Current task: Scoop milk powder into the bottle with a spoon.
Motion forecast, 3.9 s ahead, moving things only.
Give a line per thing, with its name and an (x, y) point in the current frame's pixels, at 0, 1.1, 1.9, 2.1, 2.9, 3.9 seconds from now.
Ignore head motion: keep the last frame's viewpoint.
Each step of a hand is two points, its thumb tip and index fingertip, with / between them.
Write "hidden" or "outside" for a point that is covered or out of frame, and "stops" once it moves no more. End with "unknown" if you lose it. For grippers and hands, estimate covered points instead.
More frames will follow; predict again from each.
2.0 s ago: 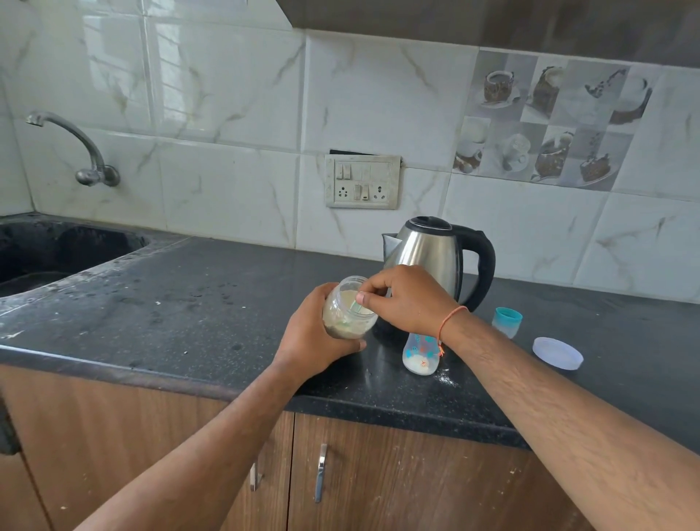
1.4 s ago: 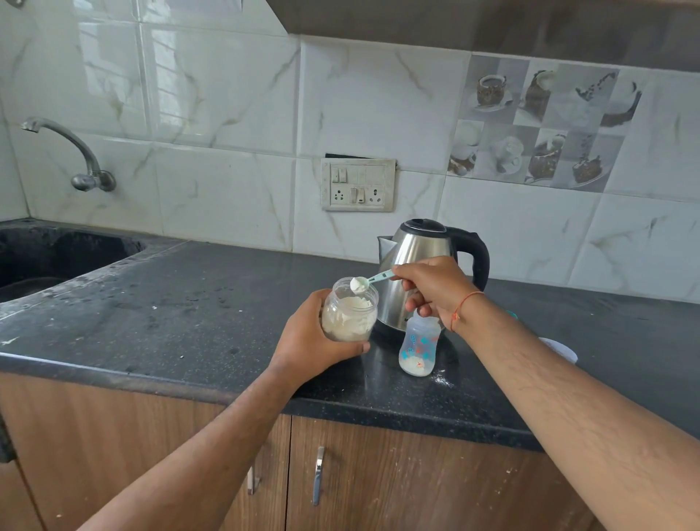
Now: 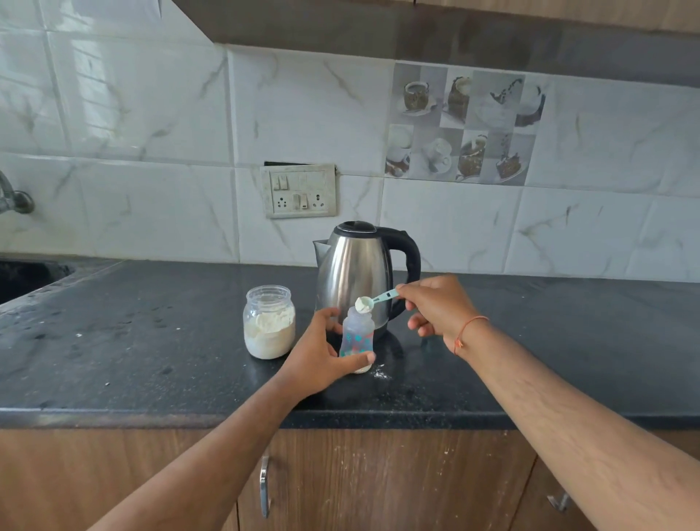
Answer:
small light green measuring spoon: (376, 300) (364, 310) (364, 308) (364, 307) (371, 293) (274, 304)
left hand: (372, 358)/(341, 311) (371, 360)/(350, 332) (371, 359)/(349, 333) (370, 359)/(348, 331) (352, 346)/(330, 316) (288, 343)/(250, 298)
right hand: (400, 288)/(395, 299) (373, 304)/(370, 306) (374, 301)/(371, 306) (374, 296)/(371, 301) (395, 291)/(388, 299) (271, 281)/(279, 290)

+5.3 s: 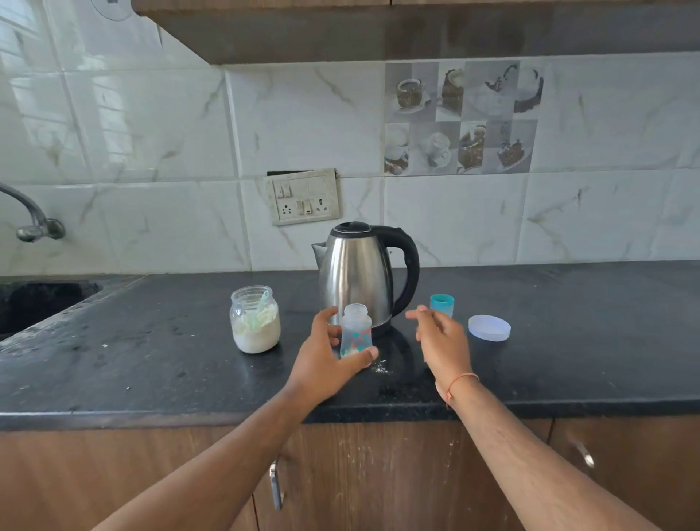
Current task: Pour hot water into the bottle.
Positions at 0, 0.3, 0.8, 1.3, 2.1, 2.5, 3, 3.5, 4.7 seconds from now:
baby bottle with colorful print: (355, 334) (330, 332) (299, 329) (296, 321) (293, 319) (295, 318) (290, 318) (300, 327) (293, 325)
steel electric kettle with black handle: (359, 277) (359, 277) (359, 277) (356, 282) (377, 306) (392, 310) (379, 303) (387, 299) (369, 299)
left hand: (374, 352)/(337, 308) (339, 343)/(327, 326) (309, 340)/(297, 327) (304, 328)/(295, 315) (304, 322)/(294, 309) (305, 323)/(297, 306) (300, 321)/(293, 307) (312, 332)/(298, 311) (307, 330)/(292, 308)
right hand: (422, 305)/(405, 314) (419, 305)/(404, 311) (420, 244)/(414, 252) (416, 232)/(399, 260) (450, 240)/(432, 273) (457, 232)/(444, 269) (428, 218)/(422, 252) (423, 204)/(419, 240) (391, 198)/(394, 237)

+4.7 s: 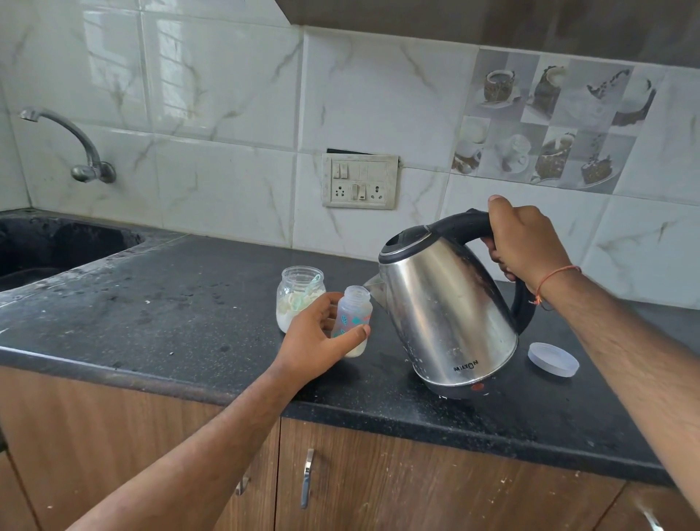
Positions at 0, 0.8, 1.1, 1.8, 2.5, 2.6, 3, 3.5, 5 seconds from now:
baby bottle with colorful print: (352, 321) (344, 324) (342, 327) (340, 329) stops
steel electric kettle with black handle: (447, 310) (440, 310) (436, 310) stops
right hand: (494, 201)/(488, 246) (482, 201)/(477, 240) (470, 196)/(467, 242) (465, 193)/(463, 239) stops

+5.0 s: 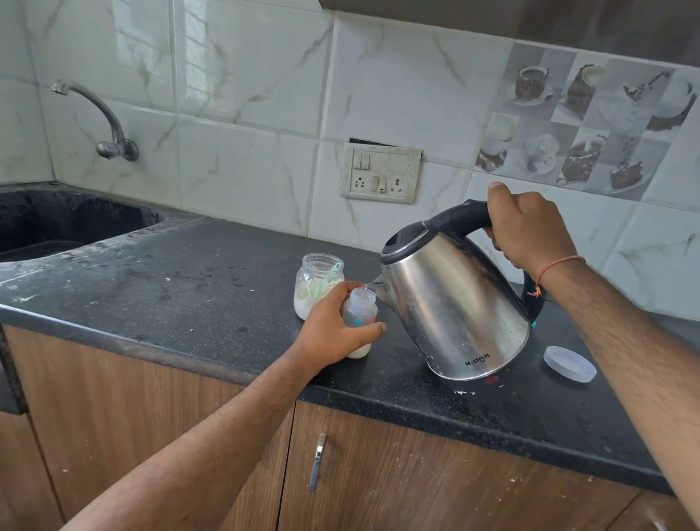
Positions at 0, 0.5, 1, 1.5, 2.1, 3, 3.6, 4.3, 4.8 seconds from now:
left hand: (383, 328)/(366, 293) (334, 274)/(361, 287) (323, 272)/(359, 287) (324, 275)/(353, 289) (324, 275)/(353, 290) (327, 275)/(358, 291) (326, 274)/(358, 292) (324, 273)/(356, 291) (319, 274)/(353, 295)

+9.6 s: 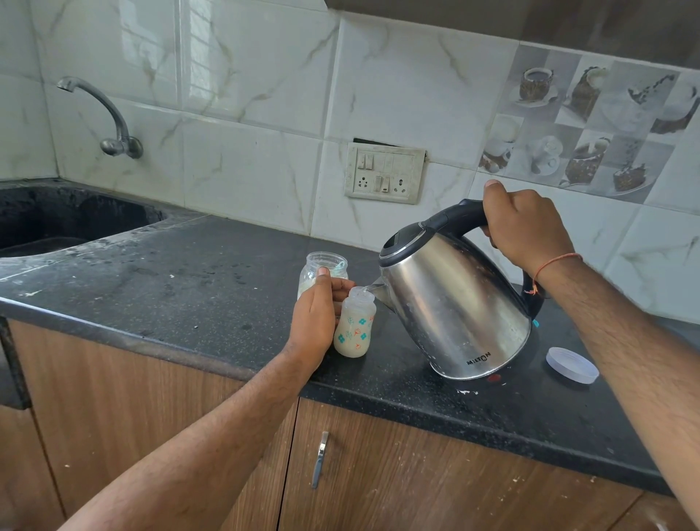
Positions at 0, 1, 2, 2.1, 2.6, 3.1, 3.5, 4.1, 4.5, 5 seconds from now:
left hand: (320, 272)/(352, 289) (320, 271)/(352, 289) (320, 271)/(352, 289) (320, 271)/(353, 290) (324, 274)/(355, 292) (331, 277)/(363, 297) stops
right hand: (490, 192)/(491, 226) (487, 191)/(492, 228) (490, 197)/(493, 223) (490, 197)/(494, 225) (490, 196)/(493, 224) (491, 197)/(495, 223) (491, 194)/(493, 224) (492, 190)/(491, 229) (491, 195)/(493, 225) (521, 193)/(509, 240)

